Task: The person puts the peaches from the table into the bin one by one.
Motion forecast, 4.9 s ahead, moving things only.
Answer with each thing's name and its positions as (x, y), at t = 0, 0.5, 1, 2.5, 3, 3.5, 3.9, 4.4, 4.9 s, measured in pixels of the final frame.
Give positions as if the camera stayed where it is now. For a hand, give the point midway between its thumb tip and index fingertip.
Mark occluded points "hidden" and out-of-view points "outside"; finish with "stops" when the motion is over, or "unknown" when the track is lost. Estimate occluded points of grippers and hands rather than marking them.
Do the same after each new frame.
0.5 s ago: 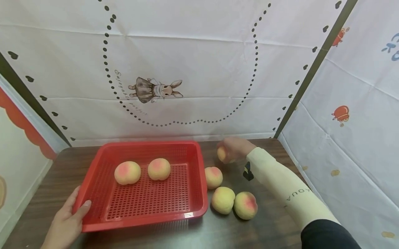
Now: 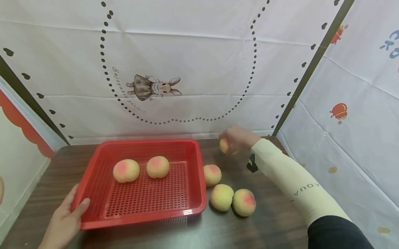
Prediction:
yellow-pink peach: (228, 145) (223, 143) (210, 141) (179, 154) (178, 161) (178, 165) (178, 166) stops
right hand: (218, 149) (214, 146) (202, 144) (171, 157) (169, 163) (170, 169) stops

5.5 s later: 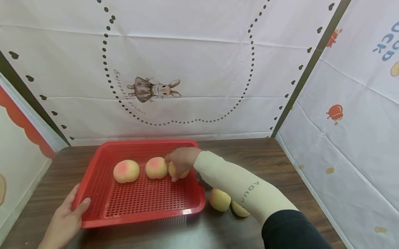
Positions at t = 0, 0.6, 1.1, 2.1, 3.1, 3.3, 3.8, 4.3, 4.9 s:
yellow-pink peach: (240, 208) (240, 208) (240, 208) (240, 208) (242, 201) (242, 201) (243, 202) (247, 198) (250, 193)
right hand: (162, 171) (163, 170) (173, 175) (213, 178) (223, 197) (223, 198) (225, 200) (229, 196) (231, 191)

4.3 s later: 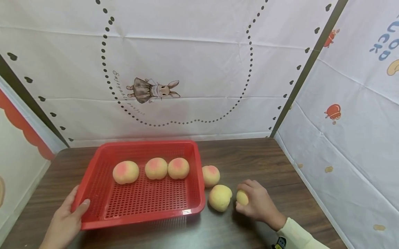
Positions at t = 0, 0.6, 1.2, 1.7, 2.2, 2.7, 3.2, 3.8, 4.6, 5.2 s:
yellow-pink peach: (246, 198) (249, 192) (240, 187) (227, 183) (211, 180) (197, 176) (182, 175) (157, 178) (129, 193) (121, 200)
right hand: (229, 196) (231, 191) (221, 186) (208, 184) (190, 182) (179, 179) (165, 179) (140, 184) (112, 203) (102, 209)

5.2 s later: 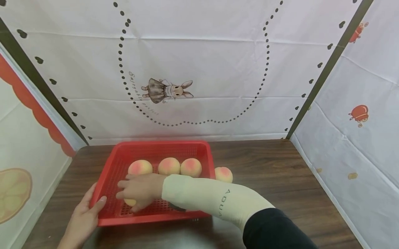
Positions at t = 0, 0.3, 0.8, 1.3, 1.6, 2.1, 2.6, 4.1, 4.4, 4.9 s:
right hand: (117, 206) (120, 209) (123, 210) (121, 210) (116, 210) (106, 205) (119, 202) (203, 178) (213, 177) (220, 179)

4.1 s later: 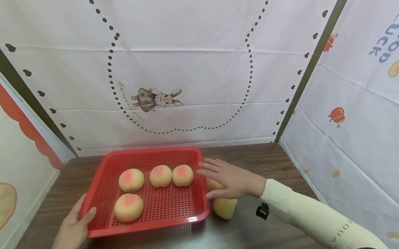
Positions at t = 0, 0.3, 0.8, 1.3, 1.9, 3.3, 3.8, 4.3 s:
mostly yellow peach: (224, 207) (224, 207) (224, 207) (224, 204) (224, 203) (229, 199) (222, 197) (211, 194)
right hand: (193, 182) (204, 181) (211, 183) (210, 203) (210, 206) (217, 200) (211, 199) (198, 197)

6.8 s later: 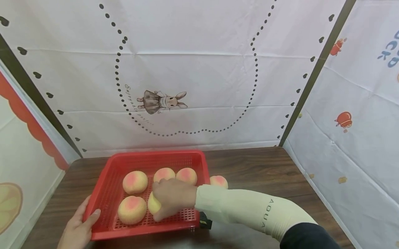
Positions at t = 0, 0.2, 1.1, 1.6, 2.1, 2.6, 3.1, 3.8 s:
right hand: (149, 205) (148, 206) (147, 209) (147, 205) (149, 208) (147, 212) stops

